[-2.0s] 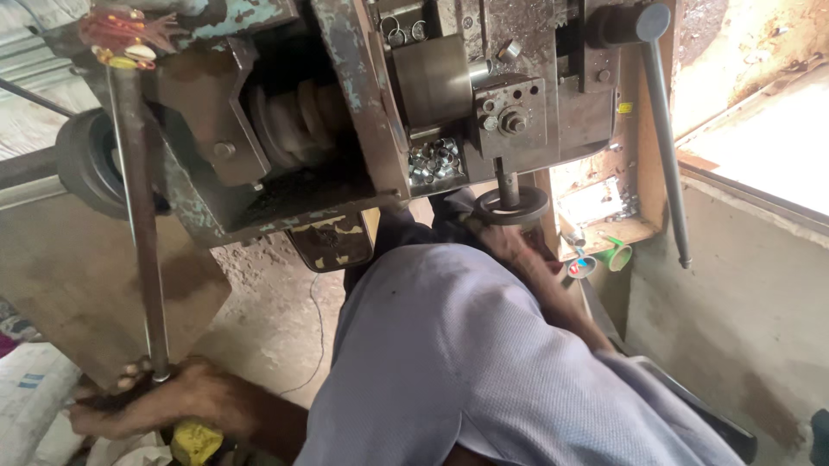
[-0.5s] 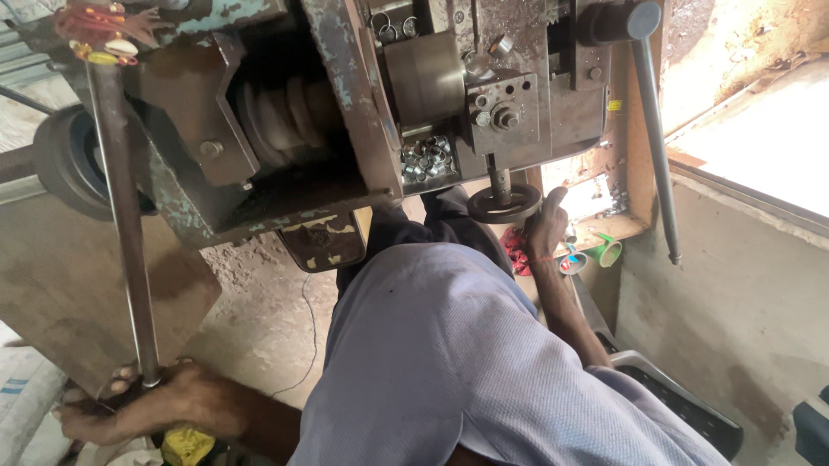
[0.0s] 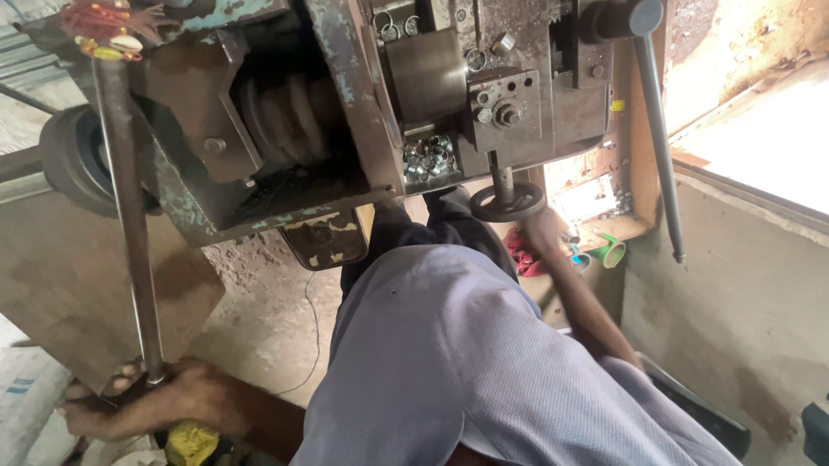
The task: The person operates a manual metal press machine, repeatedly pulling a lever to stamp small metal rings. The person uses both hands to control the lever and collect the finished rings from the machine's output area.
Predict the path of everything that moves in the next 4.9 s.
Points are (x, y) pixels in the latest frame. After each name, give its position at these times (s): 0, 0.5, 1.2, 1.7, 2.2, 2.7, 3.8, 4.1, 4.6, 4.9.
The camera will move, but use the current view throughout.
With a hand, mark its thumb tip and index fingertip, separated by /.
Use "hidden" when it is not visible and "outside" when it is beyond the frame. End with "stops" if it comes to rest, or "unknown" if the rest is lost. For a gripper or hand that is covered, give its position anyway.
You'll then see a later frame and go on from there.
left hand: (65, 409)/(103, 392) (89, 413)/(107, 388) (67, 414)/(100, 390) (76, 412)/(107, 388) (76, 415)/(107, 392) (69, 406)/(100, 385) (65, 412)/(89, 389) (69, 417)/(95, 386) (69, 416)/(92, 388) (65, 411)/(95, 391)
right hand: (518, 201)/(513, 209) (507, 215)/(491, 201) (503, 215)/(492, 233) (564, 195)/(527, 220) (562, 190)/(530, 219) (525, 218)/(513, 219) (510, 216)/(497, 213) (562, 192)/(522, 204) (563, 191)/(523, 209) (467, 206)/(471, 204)

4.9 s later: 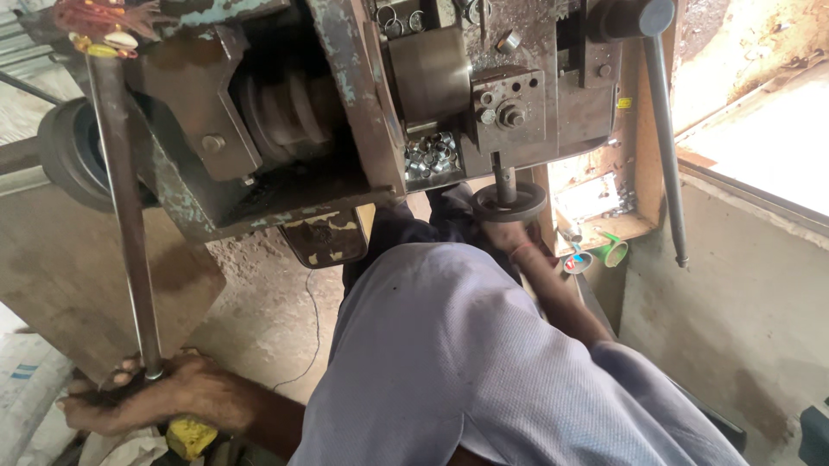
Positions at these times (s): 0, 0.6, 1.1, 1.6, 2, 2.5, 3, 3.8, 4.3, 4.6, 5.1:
right hand: (470, 203)/(473, 201) (501, 206)/(499, 187) (469, 216)/(477, 206) (564, 192)/(526, 206) (566, 186)/(525, 201) (527, 199)/(519, 216) (497, 216)/(484, 199) (554, 192)/(518, 194) (567, 182)/(524, 201) (474, 209)/(481, 204) (487, 226)/(487, 222)

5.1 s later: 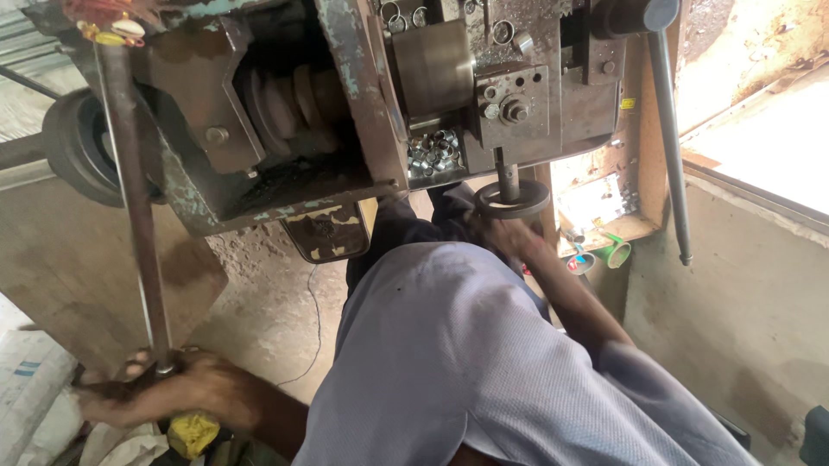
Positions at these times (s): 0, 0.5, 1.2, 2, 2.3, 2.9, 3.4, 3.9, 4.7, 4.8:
left hand: (80, 403)/(99, 378) (68, 403)/(94, 380) (70, 402)/(91, 376) (72, 402)/(114, 384) (71, 403)/(100, 381) (63, 404)/(91, 379) (67, 405)/(90, 379) (66, 404)/(98, 381) (64, 400)/(100, 385) (75, 399)/(103, 379)
right hand: (493, 225)/(493, 222) (517, 217)/(511, 219) (565, 188)/(528, 191) (476, 201)/(479, 197) (509, 228)/(503, 231) (517, 222)/(510, 211) (555, 195)/(521, 201) (572, 186)/(530, 196) (507, 232)/(501, 229) (482, 223)/(478, 214)

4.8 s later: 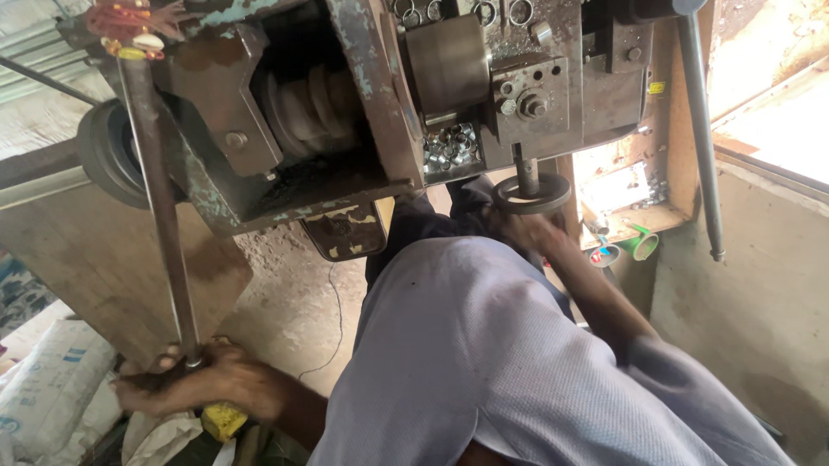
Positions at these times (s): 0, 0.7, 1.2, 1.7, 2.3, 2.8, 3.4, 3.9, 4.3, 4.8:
right hand: (502, 216)/(497, 207) (512, 197)/(512, 189) (590, 181)/(551, 186) (592, 176)/(548, 199) (532, 224)/(529, 216) (492, 212)/(498, 201) (574, 188)/(543, 195) (596, 173)/(550, 190) (490, 202)/(496, 186) (513, 206)/(509, 192)

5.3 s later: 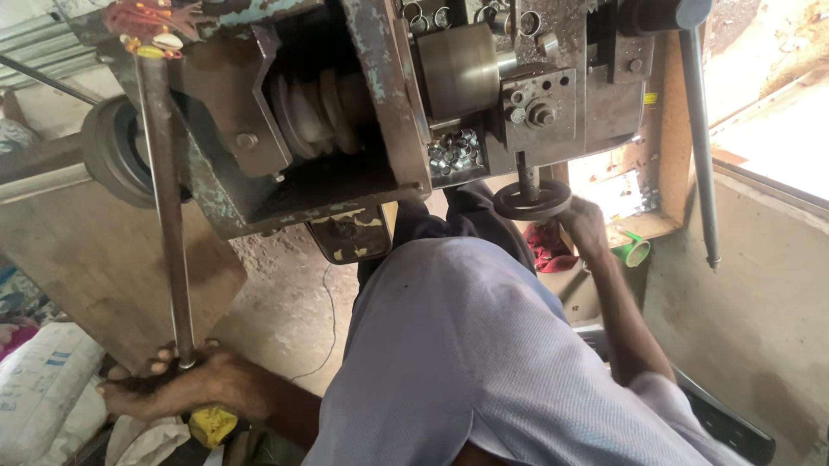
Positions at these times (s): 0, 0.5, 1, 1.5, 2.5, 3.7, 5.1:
right hand: (546, 205)/(537, 201) (582, 191)/(545, 191) (591, 184)/(550, 195) (505, 198)/(503, 195) (525, 202)/(523, 195) (531, 201)/(521, 206) (516, 212)/(514, 209)

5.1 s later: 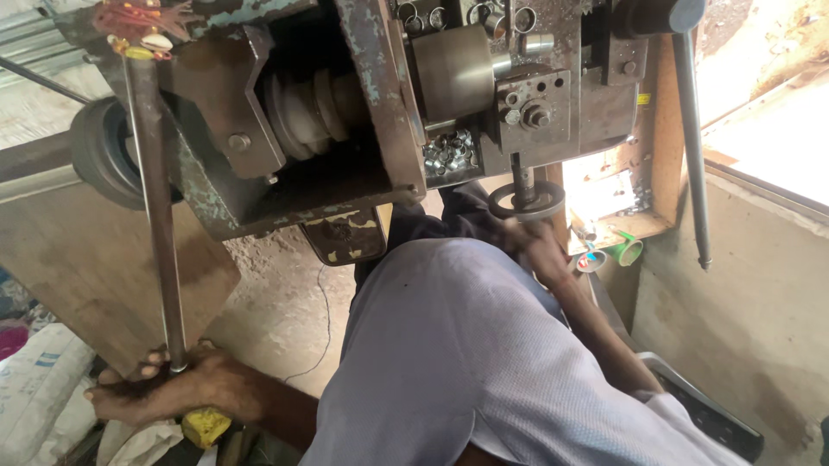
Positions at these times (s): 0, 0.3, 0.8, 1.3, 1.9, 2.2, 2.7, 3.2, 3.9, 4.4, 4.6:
right hand: (511, 212)/(510, 209) (585, 185)/(541, 189) (566, 193)/(543, 196) (540, 232)/(530, 235) (505, 222)/(500, 206) (483, 216)/(486, 210) (587, 185)/(544, 191) (529, 206)/(529, 196) (522, 204)/(521, 187) (533, 206)/(529, 195) (509, 220)/(503, 209)

